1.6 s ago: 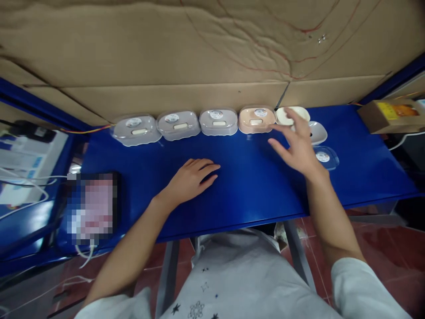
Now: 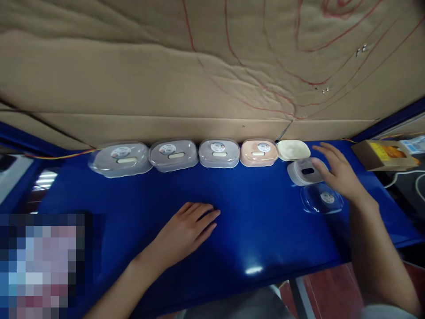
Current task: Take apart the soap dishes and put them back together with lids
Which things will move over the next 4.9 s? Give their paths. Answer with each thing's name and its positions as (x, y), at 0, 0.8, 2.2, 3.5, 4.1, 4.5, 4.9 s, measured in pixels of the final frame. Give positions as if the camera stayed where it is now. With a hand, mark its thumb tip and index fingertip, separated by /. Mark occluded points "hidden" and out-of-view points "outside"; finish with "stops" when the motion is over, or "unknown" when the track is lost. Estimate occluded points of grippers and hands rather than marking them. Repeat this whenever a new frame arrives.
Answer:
clear lid with sticker: (322, 198) (262, 214) (230, 224) (188, 189) stops
gray slotted soap tray: (307, 171) (307, 171) (242, 217) (234, 217) (234, 217) (227, 201) (230, 194)
cream soap dish base: (293, 150) (293, 150) (293, 150) (291, 229) (220, 242) stops
left hand: (213, 223)/(220, 214) (221, 233)/(229, 210) (220, 243)/(230, 210) (185, 203)/(187, 182) (182, 204)/(187, 182) (187, 204)/(188, 183) (186, 202)/(186, 181)
right hand: (311, 163)/(310, 149) (270, 230)/(267, 210) (261, 213)/(253, 194) (302, 246)/(296, 223) (223, 267)/(225, 237) (245, 210)/(238, 186) (247, 205)/(245, 184)

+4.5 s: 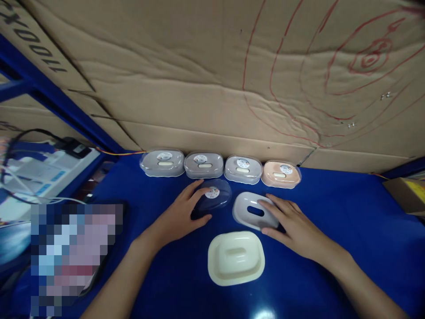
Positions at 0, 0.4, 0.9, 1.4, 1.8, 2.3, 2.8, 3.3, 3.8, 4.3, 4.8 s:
clear lid with sticker: (211, 196) (210, 195) (211, 195) (213, 197) (220, 199) (225, 202) (227, 205) (227, 204) (228, 211) (233, 257) (233, 256)
gray slotted soap tray: (256, 211) (260, 205) (233, 254) (234, 254) (238, 249) (235, 242) (228, 248) (226, 248) (227, 252) (233, 262) (237, 268)
cream soap dish base: (236, 258) (236, 258) (236, 258) (238, 257) (238, 252) (235, 247) (232, 252) (230, 251) (230, 254) (231, 258) (232, 263)
left hand: (208, 212)/(212, 191) (208, 209)/(211, 190) (208, 211)/(211, 190) (210, 212)/(213, 191) (218, 218)/(216, 189) (223, 227)/(221, 193) (226, 232)/(223, 196) (225, 231)/(222, 195) (227, 245)/(223, 200) (229, 294)/(227, 248) (229, 299)/(217, 240)
right hand: (265, 230)/(259, 204) (267, 225)/(266, 201) (254, 273)/(240, 245) (252, 282)/(240, 242) (254, 269)/(241, 240) (252, 264)/(238, 229) (249, 268)/(233, 236) (248, 267)/(232, 240) (246, 273)/(235, 243) (254, 288)/(246, 218) (251, 283)/(238, 230)

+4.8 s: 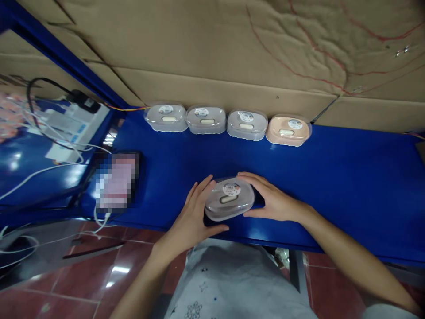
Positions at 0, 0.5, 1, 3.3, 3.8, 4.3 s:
clear lid with sticker: (167, 115) (167, 115) (167, 115) (167, 115) (175, 142) (190, 197)
gray slotted soap tray: (168, 119) (168, 119) (168, 119) (168, 119) (175, 146) (190, 201)
cream soap dish base: (169, 120) (169, 120) (169, 120) (169, 120) (174, 147) (192, 201)
clear lid with sticker: (229, 196) (234, 196) (238, 196) (328, 133) (333, 134) (333, 134)
gray slotted soap tray: (229, 200) (234, 199) (237, 199) (326, 137) (330, 138) (330, 138)
cream soap dish base: (228, 200) (233, 199) (237, 199) (326, 140) stops
left hand: (226, 224)/(215, 181) (227, 216)/(219, 182) (227, 216)/(225, 179) (160, 127)/(159, 99) (167, 166)/(172, 135) (196, 215)/(174, 174)
right hand: (244, 215)/(235, 177) (245, 214)/(236, 181) (249, 214)/(239, 185) (324, 150)/(339, 130) (316, 147)/(334, 124) (194, 218)/(174, 181)

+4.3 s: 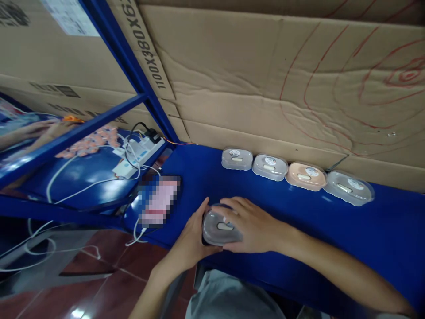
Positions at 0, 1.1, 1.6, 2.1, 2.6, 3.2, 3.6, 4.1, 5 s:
clear lid with sticker: (221, 223) (204, 155) stops
gray slotted soap tray: (221, 228) (223, 230) (222, 235) (200, 177) stops
cream soap dish base: (223, 228) (226, 231) (221, 248) (209, 220) (203, 212) stops
gray slotted soap tray: (237, 160) (237, 160) (237, 160) (237, 160) (234, 169) (230, 220) (228, 224) (229, 215) (243, 187)
cream soap dish base: (237, 160) (237, 160) (237, 160) (237, 160) (234, 169) (232, 219) (229, 222) (222, 225) (243, 252)
left hand: (217, 245)/(206, 201) (218, 249)/(211, 208) (215, 249)/(212, 210) (197, 235)/(207, 215) (229, 237)/(243, 227) (220, 226)/(229, 206) (215, 233)/(220, 207) (221, 225)/(220, 205) (211, 254)/(226, 228)
right hand: (222, 246)/(212, 206) (223, 258)/(215, 219) (228, 255)/(222, 231) (195, 192)/(197, 172) (231, 179)/(229, 156) (229, 175)/(235, 154) (230, 172)/(230, 160) (226, 237)/(222, 209) (236, 201)/(236, 186)

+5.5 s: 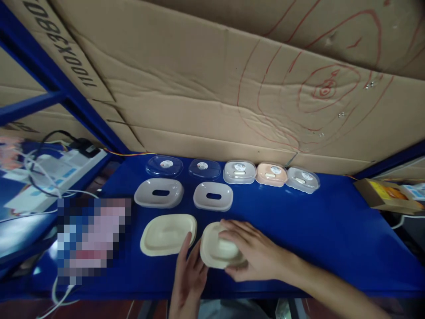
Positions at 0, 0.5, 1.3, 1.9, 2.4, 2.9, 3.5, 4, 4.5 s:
cream soap dish base: (222, 245) (218, 231) stops
clear lid with sticker: (240, 170) (240, 170) (237, 173) (225, 224) (238, 172) stops
gray slotted soap tray: (239, 173) (239, 173) (237, 177) (221, 237) (228, 254) (232, 251) (226, 250) (224, 249) (249, 196)
cream soap dish base: (239, 174) (239, 174) (239, 178) (222, 236) (229, 253) (227, 253) (226, 252) (237, 260) (249, 268)
left hand: (198, 269)/(190, 237) (224, 291)/(236, 282) (136, 232)/(118, 214) (221, 258)/(217, 224) (227, 280)/(220, 240) unknown
right hand: (227, 280)/(216, 240) (240, 186)/(236, 165) (237, 187)/(236, 165) (237, 258)/(213, 201) (234, 184)/(236, 164) (251, 302)/(212, 235) (236, 297)/(208, 236) (232, 284)/(210, 232) (252, 212)/(241, 185)

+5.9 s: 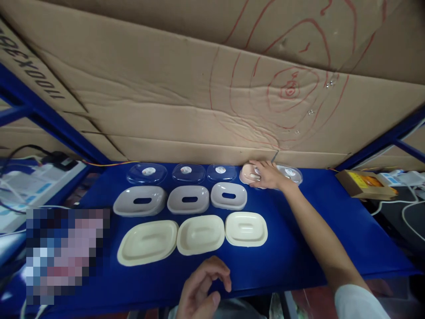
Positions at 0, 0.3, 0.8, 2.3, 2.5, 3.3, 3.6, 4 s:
clear lid with sticker: (254, 172) (244, 213) (253, 175) stops
peach slotted soap tray: (252, 175) (240, 219) (237, 248) (266, 197) stops
cream soap dish base: (254, 176) (242, 221) (236, 249) (245, 262) (247, 259) (286, 228) (288, 228) hidden
clear lid with sticker: (290, 175) (290, 175) (290, 175) (290, 175) (290, 175) (290, 175) (285, 175) (277, 227)
gray slotted soap tray: (289, 176) (289, 176) (289, 176) (289, 176) (289, 176) (289, 176) (284, 177) (273, 231)
cream soap dish base: (284, 178) (284, 178) (284, 178) (284, 178) (284, 178) (284, 178) (284, 178) (272, 232)
right hand: (251, 185)/(249, 161) (248, 237)/(238, 185) (245, 185)/(246, 165) (263, 210)/(260, 187) (261, 208)/(254, 187) (290, 244)/(281, 216) (286, 189)/(290, 166) (282, 256)/(283, 203)

